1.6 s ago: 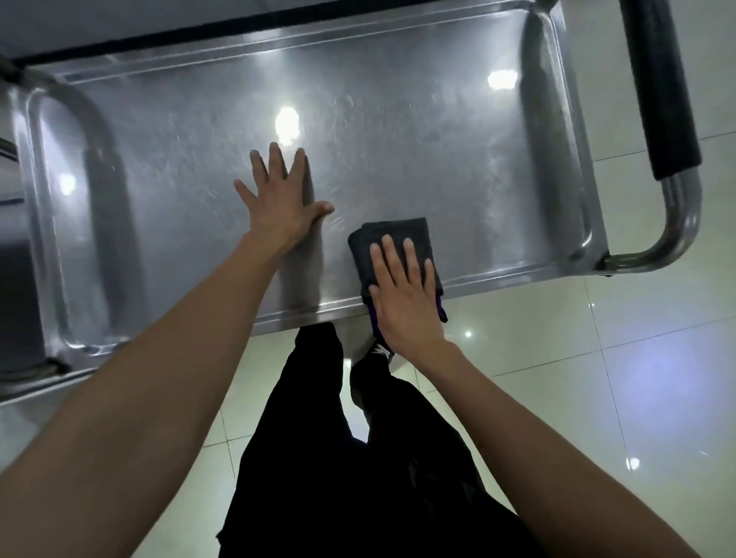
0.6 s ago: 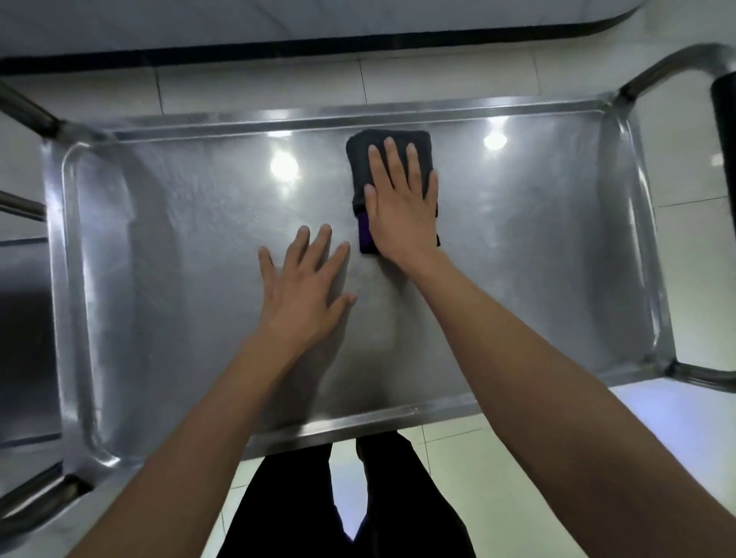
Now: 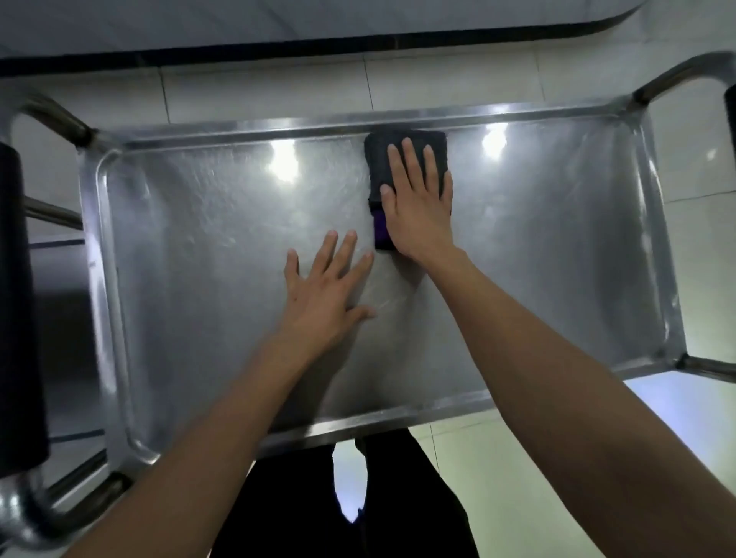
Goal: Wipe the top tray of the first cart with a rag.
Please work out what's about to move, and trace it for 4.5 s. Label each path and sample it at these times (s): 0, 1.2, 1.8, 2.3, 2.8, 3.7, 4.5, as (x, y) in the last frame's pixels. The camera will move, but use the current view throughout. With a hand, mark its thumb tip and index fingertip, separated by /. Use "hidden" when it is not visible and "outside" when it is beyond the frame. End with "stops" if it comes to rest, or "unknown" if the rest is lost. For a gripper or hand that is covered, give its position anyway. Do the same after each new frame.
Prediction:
dark gray and purple folded rag: (407, 185) (407, 360) (358, 184) (352, 192) (368, 372) (326, 314) (288, 158)
left hand: (374, 307)/(367, 247) (325, 308)/(312, 276) (318, 297)/(303, 256) (310, 312)/(299, 259) (305, 321)/(293, 278) (263, 328)/(261, 292) (266, 321)/(265, 285)
right hand: (390, 186)/(400, 149) (390, 368)/(395, 327) (337, 183)/(347, 145) (334, 194)/(342, 155) (348, 381)/(356, 339) (309, 318)/(314, 276) (265, 161)/(263, 118)

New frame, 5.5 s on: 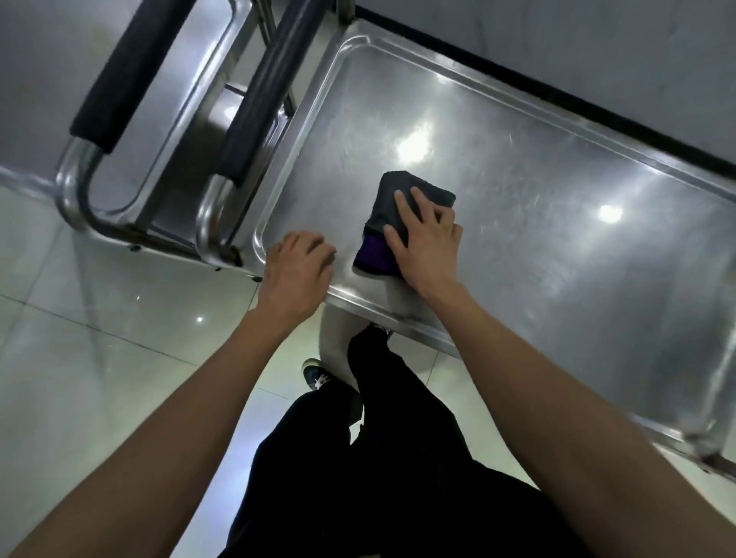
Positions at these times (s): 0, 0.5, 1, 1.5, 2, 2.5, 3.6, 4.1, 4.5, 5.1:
dark gray and purple folded rag: (403, 224) (370, 291) (409, 186) (433, 80) (387, 134) (336, 224) (393, 73) (357, 92) (314, 192) (381, 293)
left hand: (326, 265)/(326, 254) (313, 278)/(319, 268) (351, 213)/(357, 200) (370, 210)/(366, 191) (342, 233)/(341, 216) (277, 281)/(280, 267) (345, 220)/(344, 201) (332, 233)/(328, 221) (289, 282)/(293, 272) (315, 338)/(319, 319)
right hand: (391, 228)/(403, 197) (358, 296)/(373, 265) (398, 184)/(408, 158) (424, 70)/(432, 47) (381, 139)/(384, 103) (326, 231)/(333, 195) (385, 68)/(393, 39) (346, 93)/(350, 62) (303, 200)/(300, 164) (374, 299)/(379, 265)

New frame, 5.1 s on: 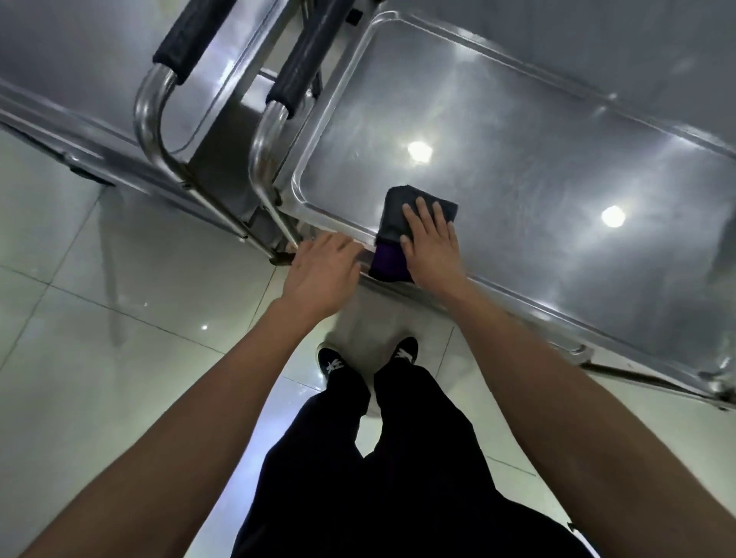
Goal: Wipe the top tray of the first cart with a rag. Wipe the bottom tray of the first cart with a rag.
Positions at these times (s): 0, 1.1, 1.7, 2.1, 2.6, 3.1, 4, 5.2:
dark gray and purple folded rag: (412, 231) (450, 323) (390, 324) (396, 268) (387, 257) (388, 255) (334, 224) (474, 289)
left hand: (356, 260)/(358, 247) (382, 336)/(389, 317) (339, 318)/(345, 306) (344, 282)/(351, 268) (343, 266)/(347, 261) (334, 271)/(341, 257) (318, 266)/(320, 257) (412, 283)/(411, 279)
right hand: (405, 236)/(411, 206) (446, 346)/(456, 305) (390, 330)/(397, 307) (395, 275)/(406, 251) (381, 250)/(389, 236) (382, 251)/(389, 236) (327, 229)/(326, 210) (470, 289)/(480, 274)

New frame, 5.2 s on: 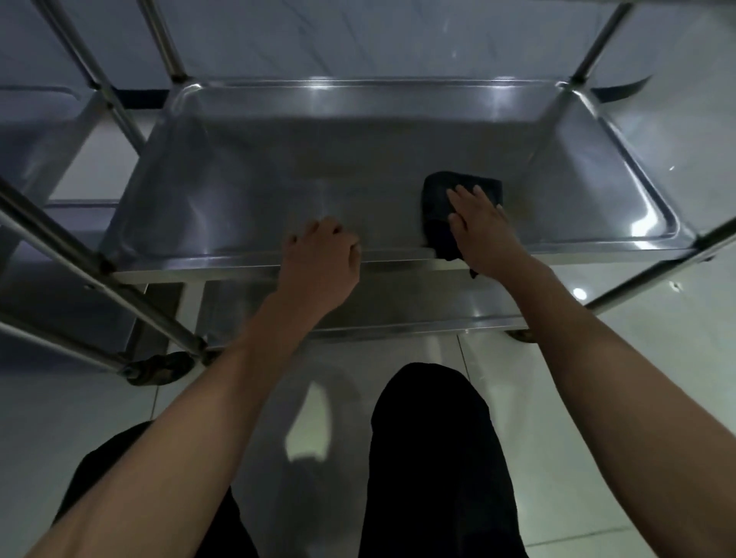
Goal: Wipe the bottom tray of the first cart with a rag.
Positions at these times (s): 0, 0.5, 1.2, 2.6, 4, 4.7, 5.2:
dark gray and purple folded rag: (459, 214) (466, 227) (404, 214) (181, 194) (353, 173) (177, 173) (318, 166)
left hand: (353, 244)/(351, 248) (364, 267)/(357, 261) (249, 254)/(237, 252) (228, 263)/(183, 277) (219, 233)/(216, 224) (189, 252)/(193, 232) (253, 231)/(264, 208)
right hand: (454, 214)/(453, 190) (463, 227)/(459, 200) (392, 208)/(393, 183) (165, 195)/(158, 178) (337, 168)/(340, 149) (160, 172)/(154, 155) (309, 159)/(304, 142)

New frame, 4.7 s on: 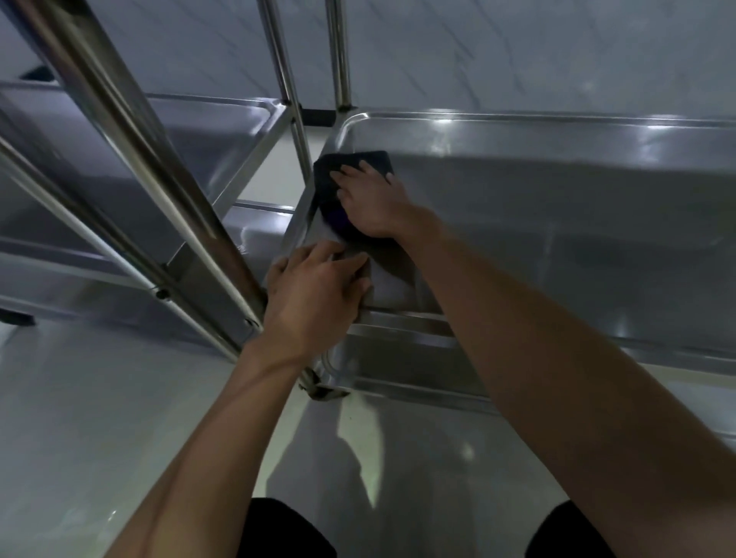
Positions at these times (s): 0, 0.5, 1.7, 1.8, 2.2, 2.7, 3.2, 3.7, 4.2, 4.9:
dark gray and purple folded rag: (352, 191) (499, 200) (603, 310) (601, 312) (606, 310) (711, 313) outside outside outside (593, 271)
left hand: (362, 277)/(365, 255) (435, 267)/(447, 242) (569, 374)/(528, 310) (566, 377)/(523, 310) (586, 380)/(521, 321) (669, 339)/(643, 319) outside/(718, 345) outside/(724, 352) (666, 328)/(645, 308) (580, 312)/(566, 308)
right hand: (340, 189)/(334, 171) (494, 192)/(487, 172) (593, 312)/(585, 272) (595, 311)/(584, 272) (600, 318)/(595, 269) (701, 311)/(697, 275) outside outside outside (587, 265)/(581, 233)

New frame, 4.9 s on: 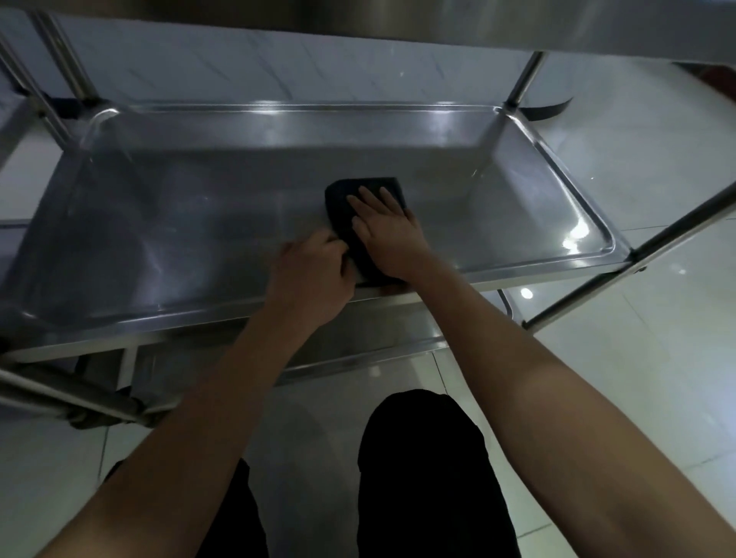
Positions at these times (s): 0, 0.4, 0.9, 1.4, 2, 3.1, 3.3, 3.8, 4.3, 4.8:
dark gray and purple folded rag: (365, 224) (363, 223) (376, 223) (506, 203) (552, 200) (344, 185) (342, 185) (438, 176) (537, 171) (569, 211)
left hand: (348, 257)/(344, 257) (349, 255)/(343, 261) (356, 244)/(345, 260) (492, 223)/(478, 226) (519, 220)/(506, 226) (360, 234)/(358, 224) (360, 233)/(357, 224) (431, 218)/(419, 215) (510, 223)/(496, 221) (509, 229)/(497, 218)
right hand: (357, 220)/(351, 196) (358, 219)/(354, 195) (373, 220)/(365, 194) (502, 196)/(494, 177) (549, 190)/(538, 172) (336, 183)/(323, 163) (334, 180)/(322, 162) (434, 168)/(426, 151) (536, 163)/(530, 148) (569, 207)/(561, 187)

